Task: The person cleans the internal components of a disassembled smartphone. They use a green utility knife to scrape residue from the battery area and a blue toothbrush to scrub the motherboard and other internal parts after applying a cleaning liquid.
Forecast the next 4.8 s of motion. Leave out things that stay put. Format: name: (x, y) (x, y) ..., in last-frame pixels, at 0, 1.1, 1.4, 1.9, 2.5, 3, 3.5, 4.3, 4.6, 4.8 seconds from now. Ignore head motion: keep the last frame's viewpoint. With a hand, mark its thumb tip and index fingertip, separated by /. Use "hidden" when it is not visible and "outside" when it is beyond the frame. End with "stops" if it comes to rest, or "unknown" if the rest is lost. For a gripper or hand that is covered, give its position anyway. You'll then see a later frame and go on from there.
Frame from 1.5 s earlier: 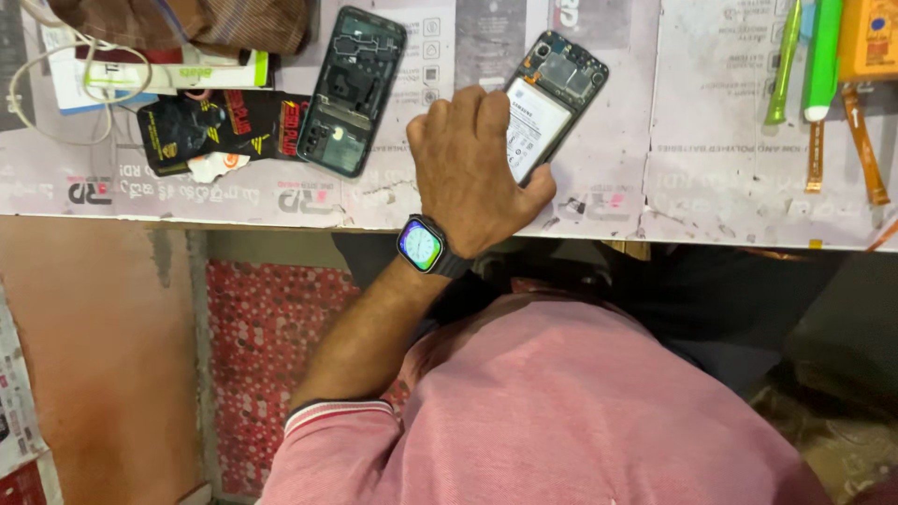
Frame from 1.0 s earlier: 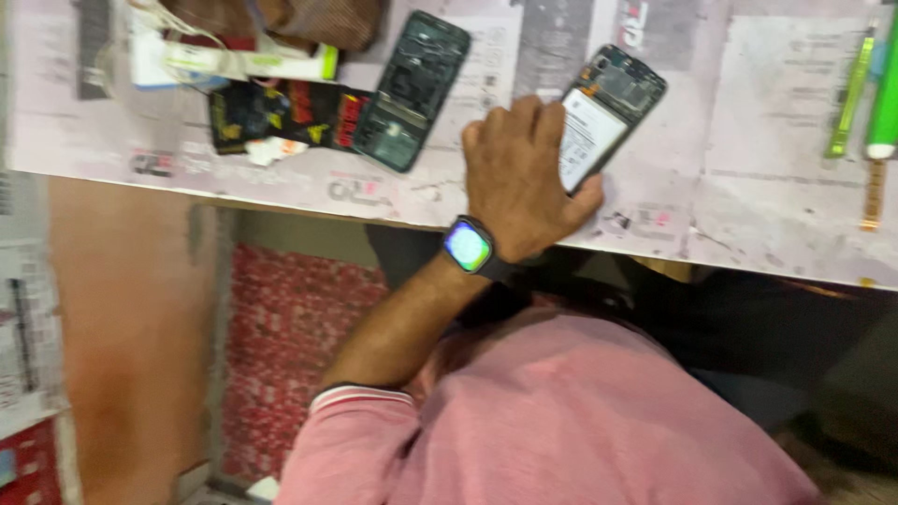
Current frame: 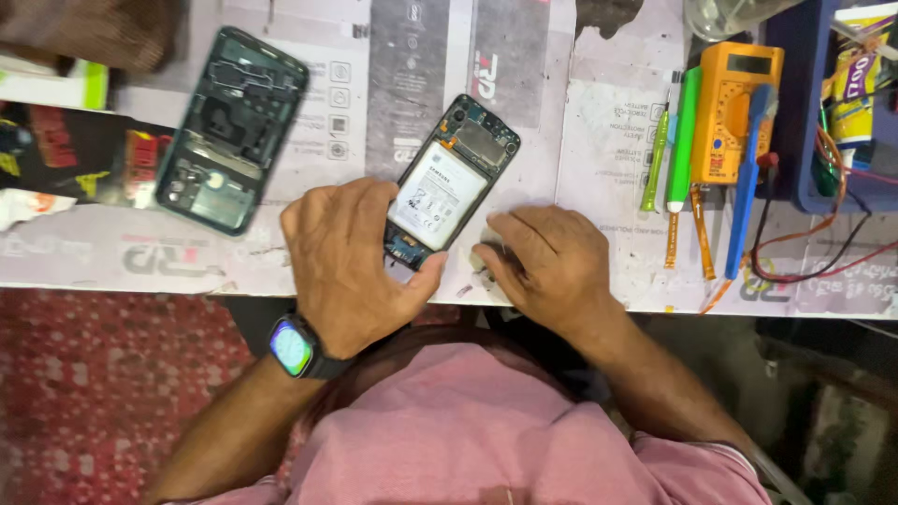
opened smartphone with exposed battery: (446, 185) (432, 205) (432, 214) (439, 216) (445, 196) (451, 213) (453, 201) (476, 193) (500, 165) (491, 153)
left hand: (436, 258)/(395, 194) (391, 243)/(384, 210) (373, 241)/(373, 238) (418, 268)/(400, 231) (433, 267)/(412, 214) (433, 296)/(410, 226) (416, 283)/(399, 217) (440, 247)/(441, 165) (487, 228)/(522, 191) (490, 211)/(521, 177)
right hand: (480, 251)/(493, 222) (473, 244)/(476, 235) (477, 249)/(483, 248) (477, 250)/(478, 241) (479, 226)/(492, 182) (483, 191)/(495, 137) (503, 167)/(504, 133) (524, 134)/(532, 144) (635, 132)/(643, 121) (732, 174)/(739, 163)

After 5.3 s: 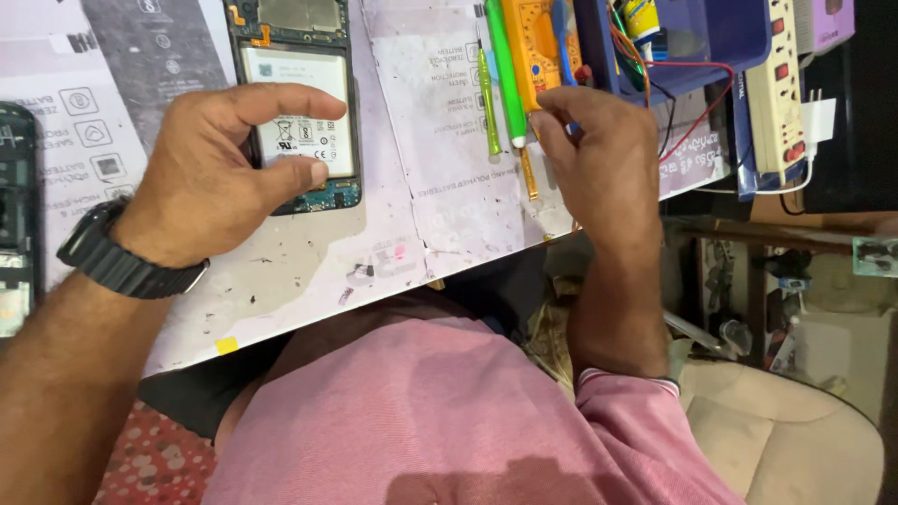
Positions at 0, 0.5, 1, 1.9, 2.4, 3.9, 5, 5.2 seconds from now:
opened smartphone with exposed battery: (297, 91) (316, 95) (299, 108) (291, 108) (297, 107) (289, 102) (292, 110) (271, 92)
green utility knife: (505, 70) (510, 63) (477, 196) (421, 189) (417, 187) (422, 185) (420, 182) (412, 175)
left hand: (322, 172)/(342, 120) (327, 179)/(354, 95) (286, 190)/(329, 106) (292, 183)/(324, 109) (293, 185)/(328, 120) (290, 179)/(323, 110) (293, 173)/(323, 120) (286, 150)/(309, 116)
right hand: (538, 117)/(544, 99) (530, 120)/(535, 84) (562, 237)/(526, 208) (420, 260)/(441, 212) (414, 265)/(436, 213) (431, 228)/(447, 212) (431, 223)/(445, 211) (483, 198)/(484, 192)

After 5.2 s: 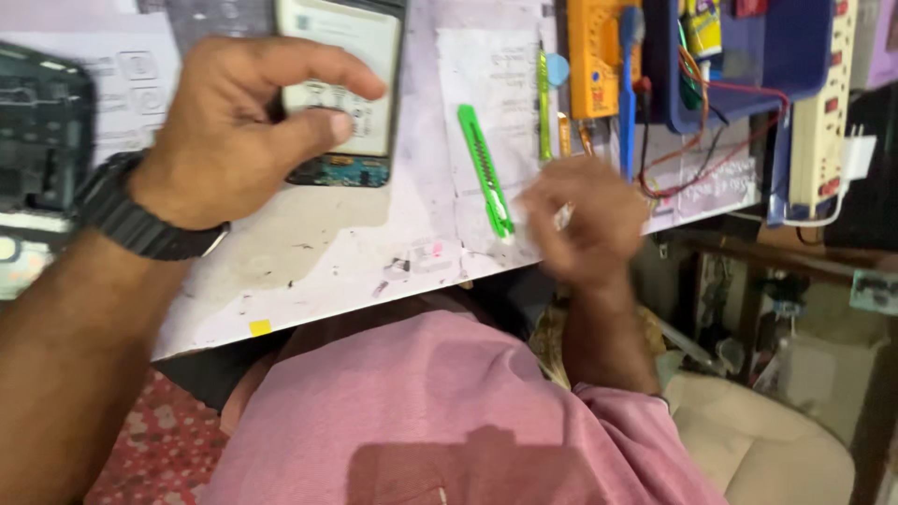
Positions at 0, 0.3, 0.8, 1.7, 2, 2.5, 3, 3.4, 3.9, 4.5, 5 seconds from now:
opened smartphone with exposed battery: (337, 63) (334, 50) (342, 61) (362, 84) (372, 99) (373, 100) (289, 106) (268, 99) (274, 106) (275, 126) (316, 103)
thin yellow-green screwdriver: (543, 104) (543, 104) (546, 80) (554, 98) stops
left hand: (344, 126)/(373, 92) (336, 94)/(360, 59) (345, 123)/(373, 90) (356, 113)/(363, 79) (370, 138)/(364, 78) (350, 150)/(366, 110) (201, 48)/(342, 43) (162, 64)/(321, 23) (226, 45)/(333, 64) (181, 53)/(324, 77) (265, 40)/(366, 71)
right hand: (531, 195)/(535, 188) (588, 147)/(594, 135) (527, 122)/(537, 125) (492, 184)/(509, 170) (428, 220)/(424, 162) (417, 219)/(405, 173) (359, 222)/(355, 181) (336, 216)/(338, 173) (599, 240)/(646, 228) (665, 310)/(695, 301) (632, 258)/(665, 243)

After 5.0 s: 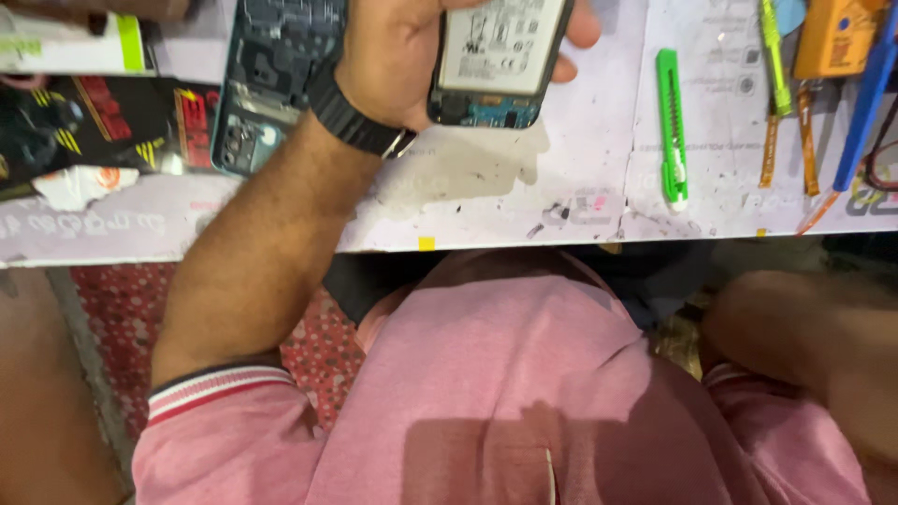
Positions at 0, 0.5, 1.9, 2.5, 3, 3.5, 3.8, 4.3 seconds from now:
opened smartphone with exposed battery: (502, 35) (490, 25) (474, 22) (481, 28) (482, 24) (474, 22) (474, 24) (479, 14)
left hand: outside/(553, 7) (477, 10)/outside outside outside outside outside outside outside
right hand: (814, 281)/(871, 268) (761, 223)/(841, 190) (497, 142)/(528, 92) (496, 145)/(530, 102) (505, 140)/(537, 96) (481, 131)/(509, 74) (488, 139)/(518, 87) (511, 137)/(536, 91)

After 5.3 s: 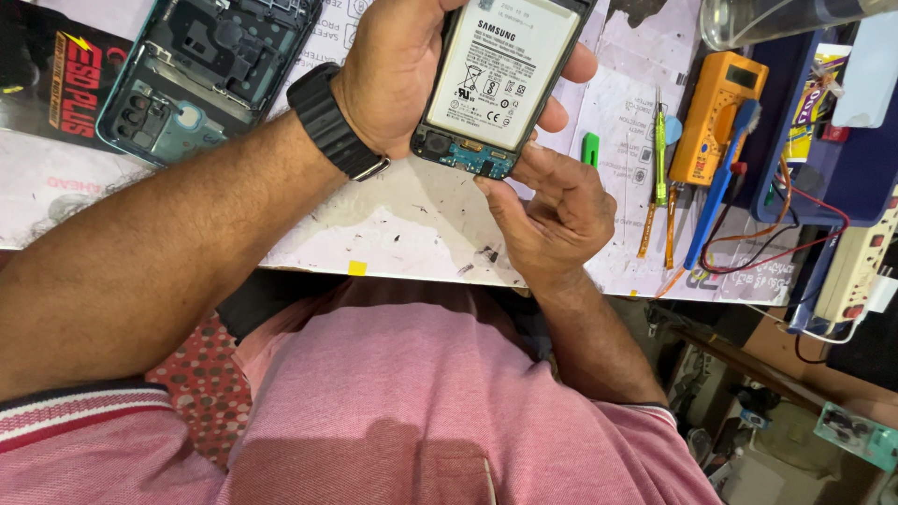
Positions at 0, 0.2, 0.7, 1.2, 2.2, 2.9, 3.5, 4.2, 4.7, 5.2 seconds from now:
left hand: outside/(559, 18) outside/(557, 24) outside/(556, 22) outside/(557, 23) outside/(556, 19) outside/(554, 22) outside/(552, 32) outside/(556, 29) outside/(559, 30) outside/(551, 36)

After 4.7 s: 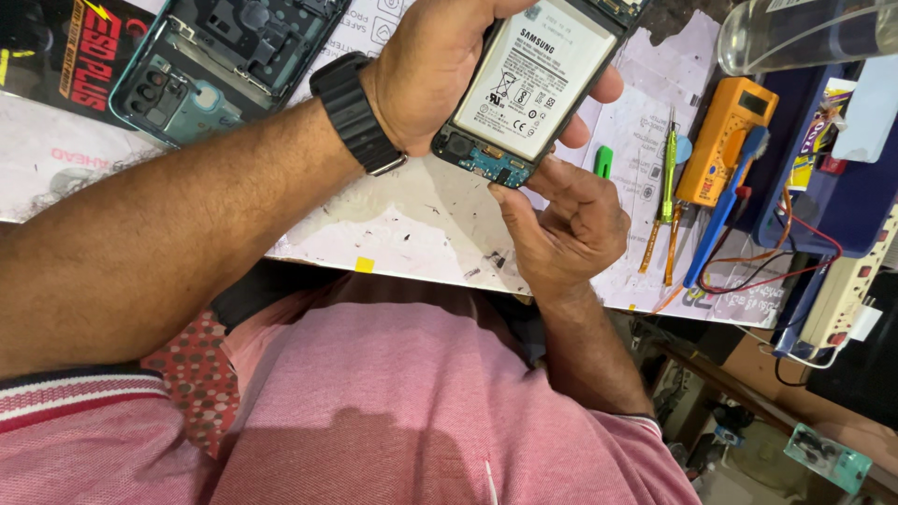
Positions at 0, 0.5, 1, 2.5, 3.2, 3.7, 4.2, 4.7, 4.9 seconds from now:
green utility knife: (603, 161) (603, 161) (603, 161) (603, 161) (603, 161) (603, 161) (603, 161) (603, 161) (608, 195)
left hand: outside/(604, 34) outside/(595, 39) outside/(599, 37) outside/(590, 45) outside/(589, 52) outside/(582, 58) outside/(581, 38) (541, 41)/(578, 50) (537, 46)/(578, 47)
right hand: (500, 189)/(549, 164) (498, 189)/(548, 165) (498, 189)/(546, 165) (508, 193)/(521, 192) (536, 193)/(551, 189) (537, 199)/(555, 191) (539, 199)/(559, 192) (693, 188)/(703, 197) (585, 218)/(616, 211)

